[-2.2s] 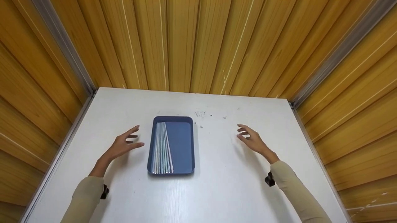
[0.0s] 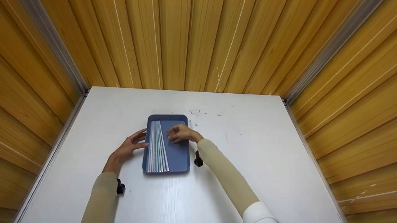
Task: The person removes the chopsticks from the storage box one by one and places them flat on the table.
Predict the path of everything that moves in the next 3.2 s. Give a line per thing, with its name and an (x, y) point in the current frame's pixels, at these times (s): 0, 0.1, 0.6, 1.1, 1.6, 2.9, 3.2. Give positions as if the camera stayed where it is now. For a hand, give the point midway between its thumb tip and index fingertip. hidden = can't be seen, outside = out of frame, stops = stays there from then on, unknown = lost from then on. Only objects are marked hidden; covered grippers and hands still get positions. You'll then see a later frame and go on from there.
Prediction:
pink chopstick: (164, 146) (164, 146) (164, 146) (163, 146) (166, 145) (178, 137) (184, 136)
right hand: (172, 138) (171, 138) (166, 141) (165, 141) (167, 141) (177, 127) (183, 124)

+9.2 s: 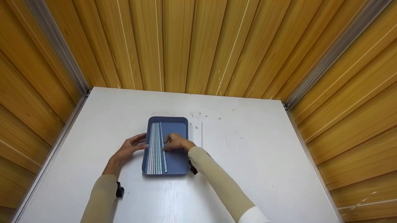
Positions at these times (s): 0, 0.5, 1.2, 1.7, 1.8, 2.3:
light blue chopstick: (163, 147) (165, 146) (167, 143) (169, 139) (171, 138) (183, 135)
right hand: (167, 149) (168, 151) (171, 148) (173, 143) (174, 142) (187, 140)

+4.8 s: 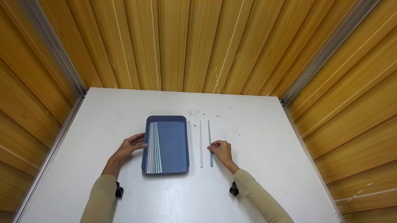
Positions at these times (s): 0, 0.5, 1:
right hand: (213, 148) (215, 147) (214, 136)

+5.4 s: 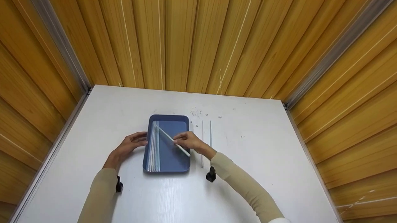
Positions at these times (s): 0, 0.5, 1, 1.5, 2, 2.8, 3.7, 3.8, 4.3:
pale green chopstick: (172, 140) (187, 134) (200, 131) (211, 132) (219, 135) (222, 142) (221, 146) stops
right hand: (177, 143) (192, 137) (205, 135) (216, 137) (223, 140) (226, 146) (224, 149) (224, 149) (215, 136)

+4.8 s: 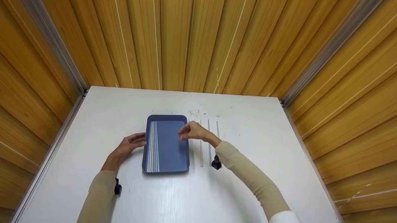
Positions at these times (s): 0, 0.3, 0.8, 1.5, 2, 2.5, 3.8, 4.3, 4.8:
light blue chopstick: (158, 146) (158, 146) (158, 146) (159, 146) (161, 145) (163, 145) (206, 132) (219, 134) (226, 139)
right hand: (183, 139) (173, 145) (166, 153) (164, 156) (166, 157) (169, 155) (210, 142) (223, 144) (231, 148)

